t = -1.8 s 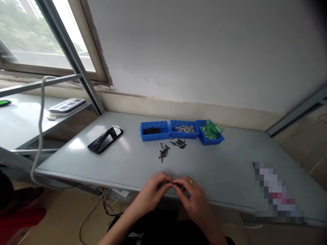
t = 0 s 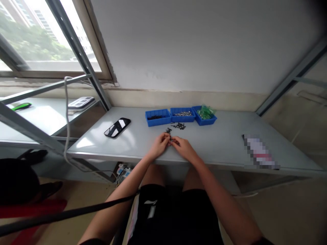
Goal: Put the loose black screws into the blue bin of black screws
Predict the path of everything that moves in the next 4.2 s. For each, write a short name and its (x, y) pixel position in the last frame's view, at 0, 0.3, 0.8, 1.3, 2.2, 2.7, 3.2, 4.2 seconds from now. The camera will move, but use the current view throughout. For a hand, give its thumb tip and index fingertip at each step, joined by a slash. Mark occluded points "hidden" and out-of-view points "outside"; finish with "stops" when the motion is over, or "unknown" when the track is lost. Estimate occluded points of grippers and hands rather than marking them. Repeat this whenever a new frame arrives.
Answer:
small bunch of black screws: (169, 138) (171, 142) (172, 140) (175, 142) (173, 142) (175, 141) (170, 139) (166, 137)
left hand: (170, 138)/(170, 141) (173, 140)/(172, 142) (174, 141)/(173, 142) (175, 142)/(175, 144) (173, 141)/(173, 143) (174, 142)/(174, 142) (172, 139)/(172, 141) (162, 139)/(161, 135)
right hand: (172, 143)/(168, 142) (173, 145)/(170, 145) (173, 143)/(172, 142) (178, 141)/(177, 140) (175, 144)/(174, 142) (178, 141)/(177, 139) (179, 138)/(178, 134) (176, 139)/(174, 137)

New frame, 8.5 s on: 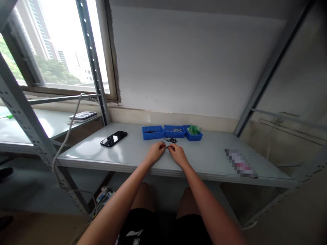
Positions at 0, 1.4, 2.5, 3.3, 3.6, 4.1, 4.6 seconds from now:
left hand: (165, 148)/(167, 147) (165, 146)/(166, 146) (159, 148)/(161, 148) (163, 150)/(165, 149) (156, 134)/(156, 134) (149, 146)/(150, 147) (156, 131)/(156, 130)

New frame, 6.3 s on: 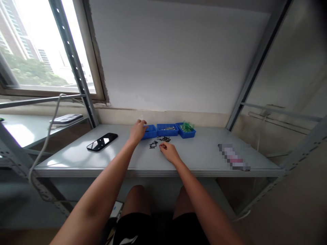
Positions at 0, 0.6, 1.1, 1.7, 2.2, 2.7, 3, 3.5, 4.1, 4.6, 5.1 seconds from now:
left hand: (148, 128)/(147, 127) (153, 141)/(152, 138) (151, 138)/(148, 139) (152, 133)/(152, 132) (155, 146)/(155, 144) (149, 131)/(151, 127) (154, 146)/(153, 148) (153, 134)/(152, 133) (150, 129)/(148, 129) (159, 144)/(159, 140) unknown

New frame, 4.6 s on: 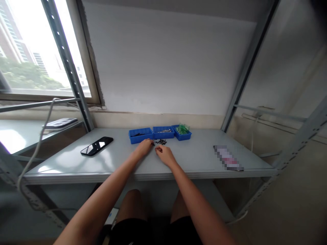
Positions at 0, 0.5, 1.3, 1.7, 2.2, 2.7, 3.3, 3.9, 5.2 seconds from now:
right hand: (158, 149)/(155, 150) (158, 150)/(155, 150) (163, 142)/(160, 142) (159, 141)/(156, 141) (161, 142)/(159, 142) (162, 142)/(159, 142) (163, 142)/(161, 142) (165, 142)/(164, 142) (170, 137)/(168, 139)

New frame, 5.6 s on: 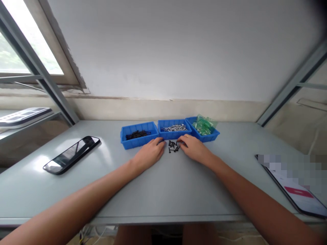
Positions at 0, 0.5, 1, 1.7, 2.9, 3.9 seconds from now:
left hand: (164, 149)/(167, 144) (160, 147)/(162, 144) (148, 133)/(151, 129) (161, 151)/(163, 149) (157, 143)/(159, 140) (151, 137)/(153, 134)
right hand: (180, 144)/(177, 144) (180, 144)/(178, 145) (181, 144)/(177, 144) (183, 142)/(181, 144) (181, 146)/(179, 149) (171, 150)/(169, 144)

